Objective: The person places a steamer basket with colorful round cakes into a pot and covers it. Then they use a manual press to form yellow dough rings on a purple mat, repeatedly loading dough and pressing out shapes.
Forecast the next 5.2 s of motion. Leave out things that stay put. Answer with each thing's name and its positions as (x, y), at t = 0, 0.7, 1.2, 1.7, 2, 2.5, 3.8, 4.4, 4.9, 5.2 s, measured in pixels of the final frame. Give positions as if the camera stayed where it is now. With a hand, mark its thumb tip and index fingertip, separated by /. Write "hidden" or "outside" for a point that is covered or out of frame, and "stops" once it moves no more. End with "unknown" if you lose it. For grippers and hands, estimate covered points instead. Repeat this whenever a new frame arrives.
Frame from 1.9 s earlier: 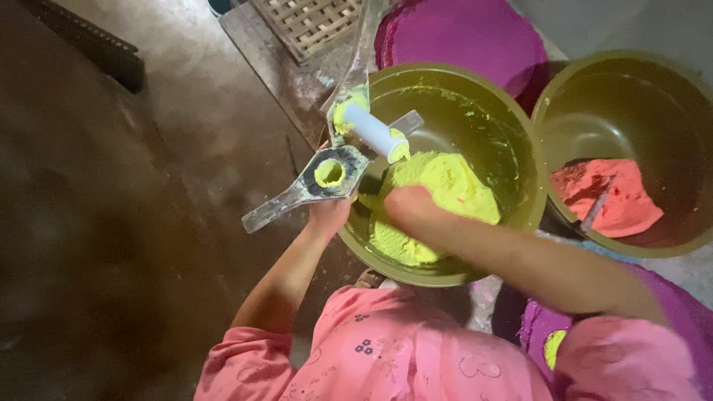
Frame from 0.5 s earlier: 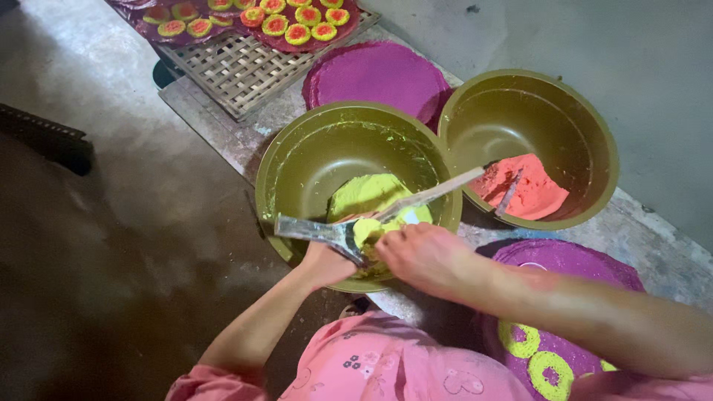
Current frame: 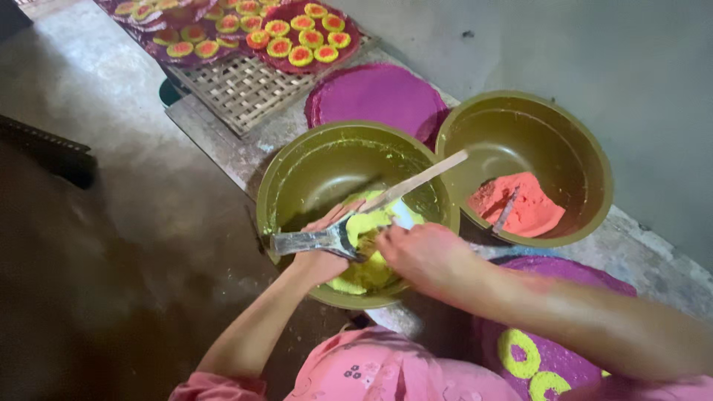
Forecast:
manual dough press with brass barrel: (351, 232) (343, 229) (311, 190) (300, 179) (324, 196) (370, 253) outside outside outside outside
flat spatula for yellow dough: (373, 236) (368, 230) (360, 240) (361, 237) (369, 269) stops
thin white guide ring: (534, 301) (534, 301) (534, 301) (534, 301) (534, 301) (534, 301) (534, 301) (521, 350) (519, 368) (518, 366)
purple mat with yellow dough rings: (557, 329) (557, 329) (557, 329) (557, 329) (557, 329) (557, 329) (559, 368) (576, 373) stops
left hand: (358, 239)/(361, 199) (347, 235)/(348, 206) (323, 201)/(305, 166) (309, 193)/(292, 161) (330, 220)/(340, 210) (380, 275)/(376, 253) (489, 306)/(487, 284) (491, 365)/(503, 357) (496, 384)/(507, 360) (516, 300)/(577, 313)
right hand: (400, 249)/(389, 232) (400, 250)/(388, 232) (374, 255)/(363, 226) (378, 254)/(368, 230) (381, 211)/(377, 174) (436, 260)/(423, 214) outside outside outside outside

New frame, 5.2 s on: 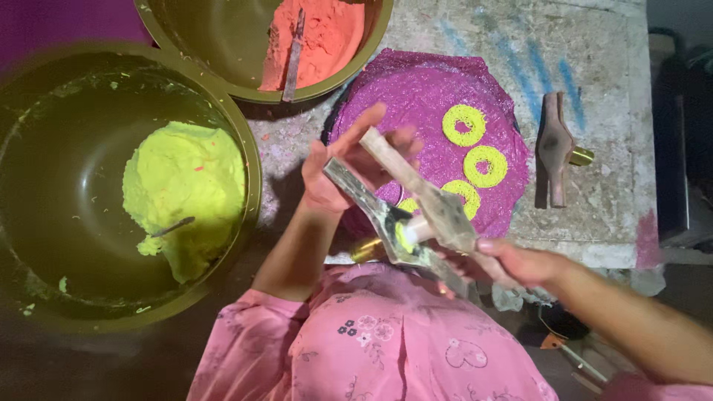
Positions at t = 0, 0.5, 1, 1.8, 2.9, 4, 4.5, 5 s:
manual dough press with brass barrel: (414, 228) (396, 175) (404, 163) (430, 135) (558, 191) (442, 148) (446, 159) (564, 166)
thin white guide ring: (378, 189) (374, 190) (374, 190) (374, 190) (425, 176) stops
left hand: (312, 143)/(379, 108) (294, 114)/(311, 118) (309, 102)/(326, 111) (340, 97)/(368, 93) (428, 188)/(423, 127) (372, 79)/(380, 94) (371, 103)/(385, 111) (431, 198)/(410, 141)
right hand: (477, 235)/(447, 255) (436, 186)/(441, 224) (437, 179)/(455, 201) (473, 154)/(472, 155) (588, 237)/(532, 222) (474, 166)/(482, 169) (480, 171)/(490, 181) (611, 212)/(542, 210)

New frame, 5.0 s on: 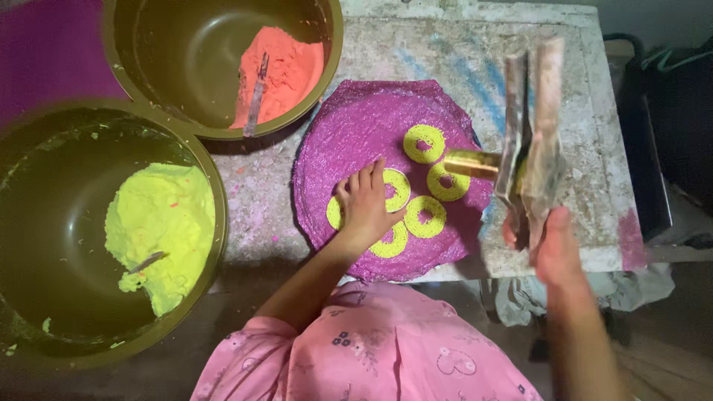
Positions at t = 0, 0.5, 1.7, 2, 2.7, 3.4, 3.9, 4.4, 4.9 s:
manual dough press with brass barrel: (521, 169) (488, 175) (106, 266) (17, 265) (22, 285) outside (73, 240) (66, 251) (53, 253)
flat spatula for yellow dough: (146, 263) (146, 263) (106, 200) (95, 184) (115, 185) (181, 224) (93, 215) (44, 246) (66, 220)
thin white guide ring: (388, 190) (337, 154) (316, 140) stops
left hand: (405, 213)/(378, 159) (374, 185)/(349, 117) (86, 326)/(123, 291) (66, 263)/(45, 246) (47, 264)/(6, 260) (16, 270)/outside (105, 234)/(52, 207) (97, 248)/(49, 222) (66, 250)/(33, 236)
right hand: (569, 210)/(509, 214) (490, 221)/(475, 230) (116, 147)/(63, 155) (102, 208)/(81, 175) (131, 188)/(140, 186) (183, 216)/(184, 215) (125, 214)/(108, 206) (109, 192)/(76, 196) (122, 196)/(90, 193)

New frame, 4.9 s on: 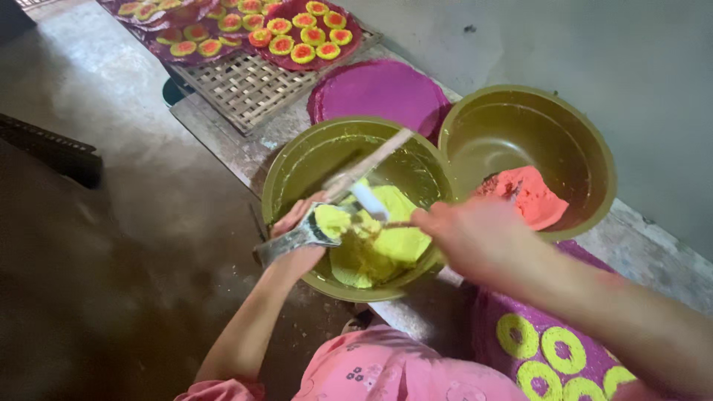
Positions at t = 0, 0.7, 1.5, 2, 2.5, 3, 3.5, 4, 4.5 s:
manual dough press with brass barrel: (328, 221) (316, 196) (304, 166) (394, 230) (378, 286) (495, 343) outside outside outside
flat spatula for yellow dough: (390, 225) (382, 186) (373, 224) (361, 233) (350, 241) stops
thin white guide ring: (529, 290) (529, 290) (529, 290) (529, 290) (529, 290) (529, 290) (529, 290) (516, 334) (513, 347)
purple mat with yellow dough rings: (563, 329) (563, 329) (563, 329) (563, 329) (563, 329) (563, 329) (553, 368) (578, 366) (578, 366)
left hand: (334, 225)/(331, 204) (330, 201)/(317, 177) (318, 177)/(311, 160) (382, 271)/(401, 237) (378, 295)/(381, 266) (474, 333)/(475, 278) (473, 299)/(480, 297) (495, 356)/(505, 349) (538, 355)/(539, 313)
right hand: (441, 243)/(421, 225) (417, 215)/(401, 187) (390, 242)/(376, 218) (465, 191)/(454, 133) (408, 306)/(404, 273) outside/(515, 383) outside outside outside

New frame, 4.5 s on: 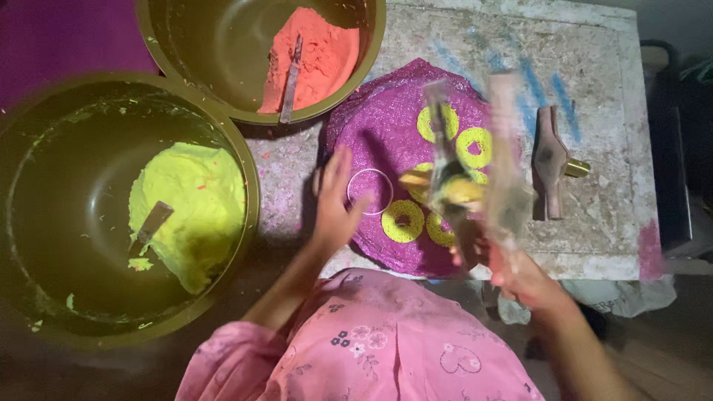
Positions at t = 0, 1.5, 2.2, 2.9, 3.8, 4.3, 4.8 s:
manual dough press with brass barrel: (468, 192) (390, 178) (377, 177) (506, 138) (529, 164) (406, 135) (411, 129)
thin white guide ring: (370, 192) (370, 192) (368, 190) (366, 189) (390, 158) stops
left hand: (377, 191)/(359, 152) (302, 119)/(313, 120) (290, 108)/(305, 117) (362, 217)/(366, 156) (391, 179)/(388, 119) (301, 74)/(327, 86) (320, 79)/(336, 90)
right hand: (492, 275)/(461, 229) (432, 189)/(430, 219) (415, 191)/(424, 223) (561, 188)/(497, 181) (577, 213)/(516, 198) (447, 139)/(453, 179) (441, 136)/(457, 155)

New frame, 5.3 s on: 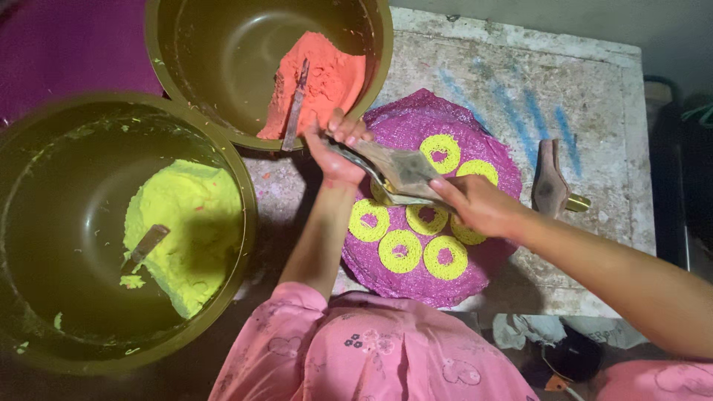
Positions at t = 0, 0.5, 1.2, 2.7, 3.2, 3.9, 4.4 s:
manual dough press with brass barrel: (401, 172) (526, 173) (553, 230) (456, 213) (393, 203) (384, 191) (444, 203)
thin white guide ring: (388, 187) (395, 185) (379, 224) stops
left hand: (314, 116)/(331, 131) (398, 208)/(388, 148) (375, 127)/(353, 103) (395, 214)/(367, 163) (304, 144)/(318, 158) (305, 135)/(314, 153) (362, 180)/(363, 167)
right hand: (434, 181)/(438, 199) (578, 205)/(525, 211) (578, 278)/(525, 266) (500, 243)/(462, 250) (429, 209)/(441, 240) (417, 204)/(424, 212) (490, 211)/(494, 227)

